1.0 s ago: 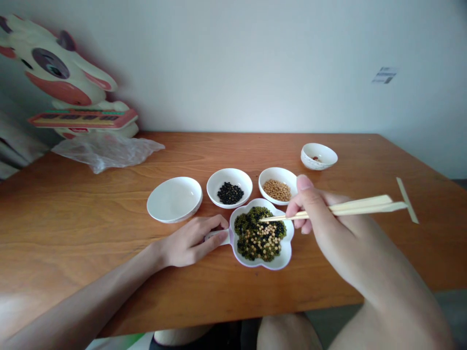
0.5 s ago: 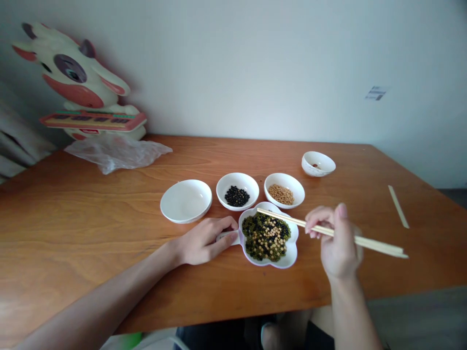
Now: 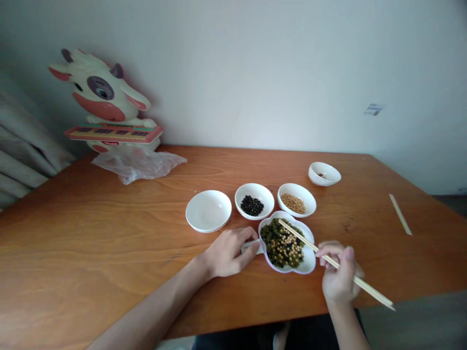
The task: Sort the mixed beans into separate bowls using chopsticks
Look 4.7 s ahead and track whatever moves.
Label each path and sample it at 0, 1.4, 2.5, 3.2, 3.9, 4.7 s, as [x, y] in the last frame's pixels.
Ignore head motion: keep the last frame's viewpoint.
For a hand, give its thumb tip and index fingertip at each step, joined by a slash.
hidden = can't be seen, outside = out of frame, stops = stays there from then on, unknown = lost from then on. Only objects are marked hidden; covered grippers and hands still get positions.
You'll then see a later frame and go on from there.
pair of wooden chopsticks: [332, 262] [329, 263] [361, 279] [359, 276] [345, 263] [342, 260]
left hand: [257, 246]/[257, 247] [260, 247]/[253, 250] [254, 244]/[250, 244] [251, 247]/[248, 244] [254, 248]/[249, 255] [256, 250]/[252, 251]
right hand: [349, 253]/[319, 256] [342, 252]/[317, 261] [364, 267]/[343, 274] [370, 265]/[341, 271] [350, 251]/[329, 260] [357, 249]/[325, 255]

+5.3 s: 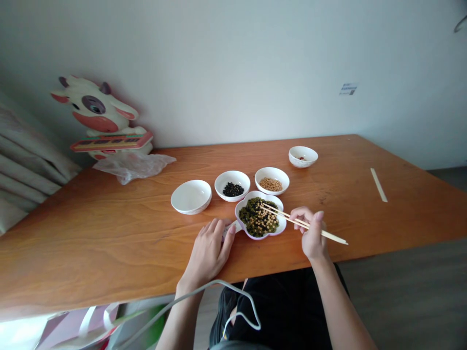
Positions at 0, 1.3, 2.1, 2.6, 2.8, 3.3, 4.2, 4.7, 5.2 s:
left hand: [233, 230]/[234, 231] [235, 233]/[235, 233] [235, 233]/[234, 233] [236, 233]/[234, 233] [236, 233]/[233, 234] [235, 233]/[234, 234] [235, 233]/[234, 233] [236, 235]/[232, 236] [228, 231]/[227, 239]
right hand: [321, 214]/[291, 222] [314, 214]/[289, 223] [319, 217]/[295, 229] [317, 213]/[294, 226] [319, 212]/[294, 225] [324, 214]/[296, 225] [311, 215]/[293, 227] [314, 215]/[293, 229] [315, 217]/[294, 229]

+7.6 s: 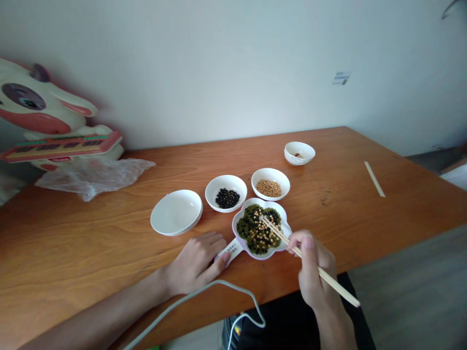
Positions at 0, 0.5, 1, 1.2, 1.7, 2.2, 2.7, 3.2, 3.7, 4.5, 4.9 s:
pair of wooden chopsticks: [305, 257] [309, 259] [312, 257] [310, 256] [308, 255] [311, 258] [311, 257] [313, 259] [328, 233] [312, 251] [312, 251]
right hand: [307, 240]/[291, 253] [309, 242]/[294, 253] [312, 239]/[294, 251] [310, 238]/[293, 250] [316, 238]/[293, 250] [324, 244]/[294, 252] [321, 242]/[293, 251] [340, 253]/[299, 256] [367, 230]/[314, 223] [326, 236]/[295, 247] [327, 237]/[295, 248]

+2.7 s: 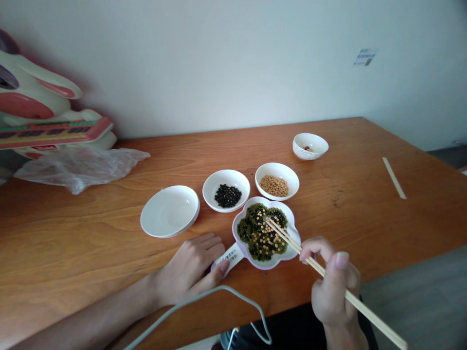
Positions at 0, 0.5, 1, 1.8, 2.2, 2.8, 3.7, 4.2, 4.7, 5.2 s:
pair of wooden chopsticks: [326, 274] [329, 277] [351, 249] [327, 265] [327, 266] [350, 256] [317, 260] [319, 258] [339, 260] [347, 249]
right hand: [341, 258]/[303, 262] [367, 276]/[310, 269] [413, 254]/[331, 233] [347, 251]/[305, 256] [349, 252]/[304, 258] [455, 305]/[343, 256] [354, 258]/[298, 252] [353, 254]/[298, 252] [432, 290]/[325, 256] [420, 255]/[327, 239]

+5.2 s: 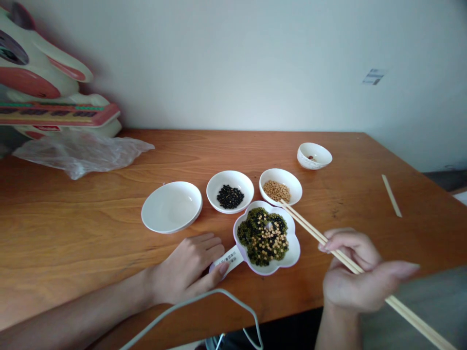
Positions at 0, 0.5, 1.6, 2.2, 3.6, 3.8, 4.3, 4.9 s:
pair of wooden chopsticks: [350, 263] [322, 264] [319, 270] [318, 272] [336, 263] [324, 275] [316, 270] [317, 272]
right hand: [424, 277]/[330, 251] [356, 260]/[302, 254] [342, 256]/[296, 261] [336, 255]/[296, 265] [417, 303]/[329, 259] [375, 290]/[305, 266] [340, 262]/[294, 262] [344, 267]/[295, 266]

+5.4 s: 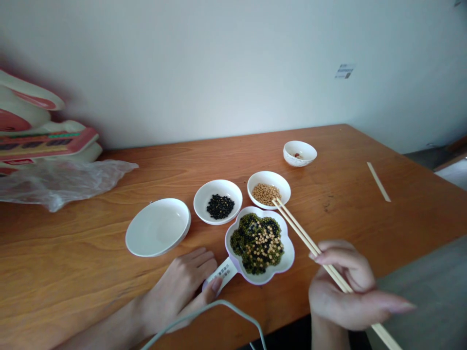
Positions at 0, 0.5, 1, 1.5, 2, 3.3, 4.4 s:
pair of wooden chopsticks: [330, 268] [325, 279] [312, 268] [311, 267] [311, 267] stops
right hand: [420, 315]/[321, 264] [366, 287]/[301, 270] [340, 263]/[292, 261] [334, 260]/[292, 261] [332, 259]/[290, 260] [337, 264]/[291, 264] [338, 262]/[292, 264]

